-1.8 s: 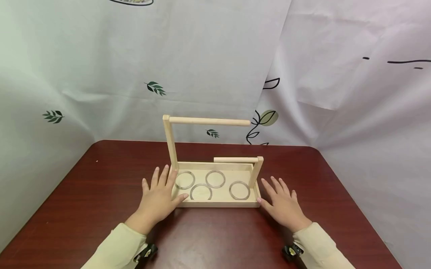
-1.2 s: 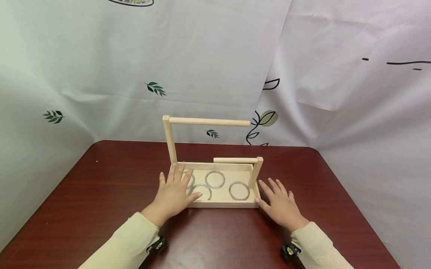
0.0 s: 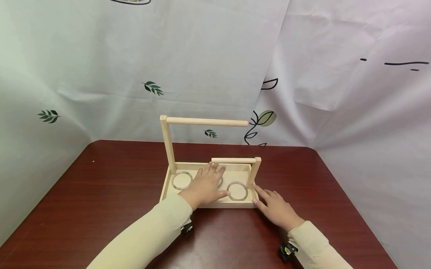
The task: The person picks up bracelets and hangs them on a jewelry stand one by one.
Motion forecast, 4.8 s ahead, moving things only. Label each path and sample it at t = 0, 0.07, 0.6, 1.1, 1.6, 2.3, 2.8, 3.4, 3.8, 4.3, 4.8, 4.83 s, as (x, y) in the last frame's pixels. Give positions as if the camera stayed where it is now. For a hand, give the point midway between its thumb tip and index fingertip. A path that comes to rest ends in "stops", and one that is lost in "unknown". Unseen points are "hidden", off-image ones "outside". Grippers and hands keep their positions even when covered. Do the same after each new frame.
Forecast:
translucent pale bangle: (237, 191) (237, 191) (237, 191) (237, 191) (237, 191) (237, 191) (237, 191) (237, 192) (237, 192) (234, 190) (225, 185) (225, 184)
left hand: (224, 181) (226, 181) (234, 182) (239, 185) (237, 190) (237, 193) (238, 194) (236, 197) (236, 197) (234, 193) (224, 189) (224, 189)

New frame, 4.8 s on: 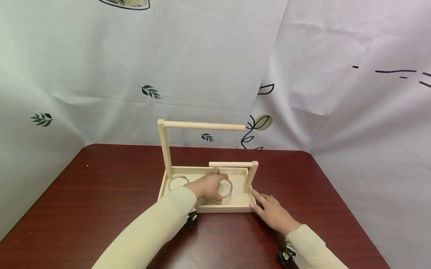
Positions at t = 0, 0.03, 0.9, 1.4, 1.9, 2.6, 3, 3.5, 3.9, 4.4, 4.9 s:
translucent pale bangle: (223, 188) (222, 187) (207, 179) (200, 173) (197, 168) (202, 166) (208, 166) (215, 166) (221, 166) (229, 166) (237, 167)
left hand: (222, 193) (221, 193) (207, 182) (200, 176) (198, 170) (202, 166) (206, 165) (213, 166) (219, 166) (227, 166) (236, 167)

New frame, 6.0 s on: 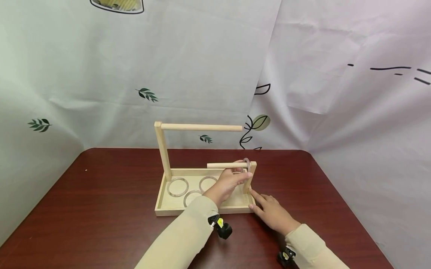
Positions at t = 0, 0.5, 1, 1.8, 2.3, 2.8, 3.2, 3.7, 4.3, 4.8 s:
left hand: (246, 169) (246, 170) (247, 170) (245, 170) (239, 170) (231, 172) (227, 174) (219, 180) (214, 182) (214, 185)

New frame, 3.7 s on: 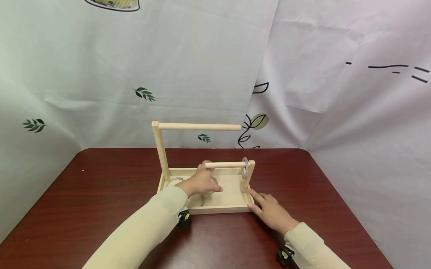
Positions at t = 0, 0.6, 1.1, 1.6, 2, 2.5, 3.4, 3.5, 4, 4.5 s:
left hand: (218, 180) (212, 181) (212, 185) (211, 188) (211, 188) (210, 190) (206, 194) stops

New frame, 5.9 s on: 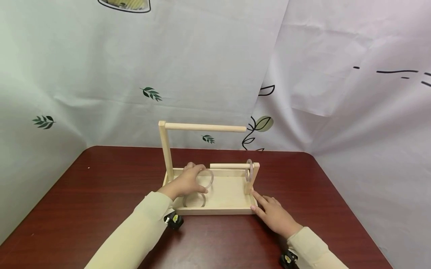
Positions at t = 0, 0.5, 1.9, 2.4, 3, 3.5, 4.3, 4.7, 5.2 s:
translucent pale bangle: (203, 179) (203, 179) (205, 170) (211, 169) (219, 170) (225, 170) (230, 171) stops
left hand: (203, 182) (204, 182) (202, 171) (209, 171) (218, 171) (224, 172) (229, 174) stops

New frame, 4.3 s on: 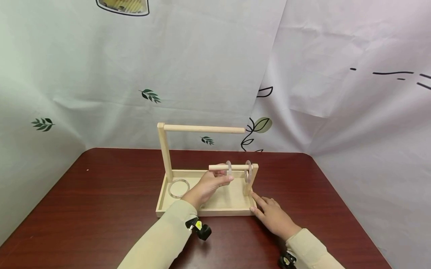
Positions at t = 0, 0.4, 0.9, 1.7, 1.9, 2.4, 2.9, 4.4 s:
left hand: (228, 175) (229, 175) (229, 174) (228, 173) (225, 177) (215, 178) (206, 178) (173, 190)

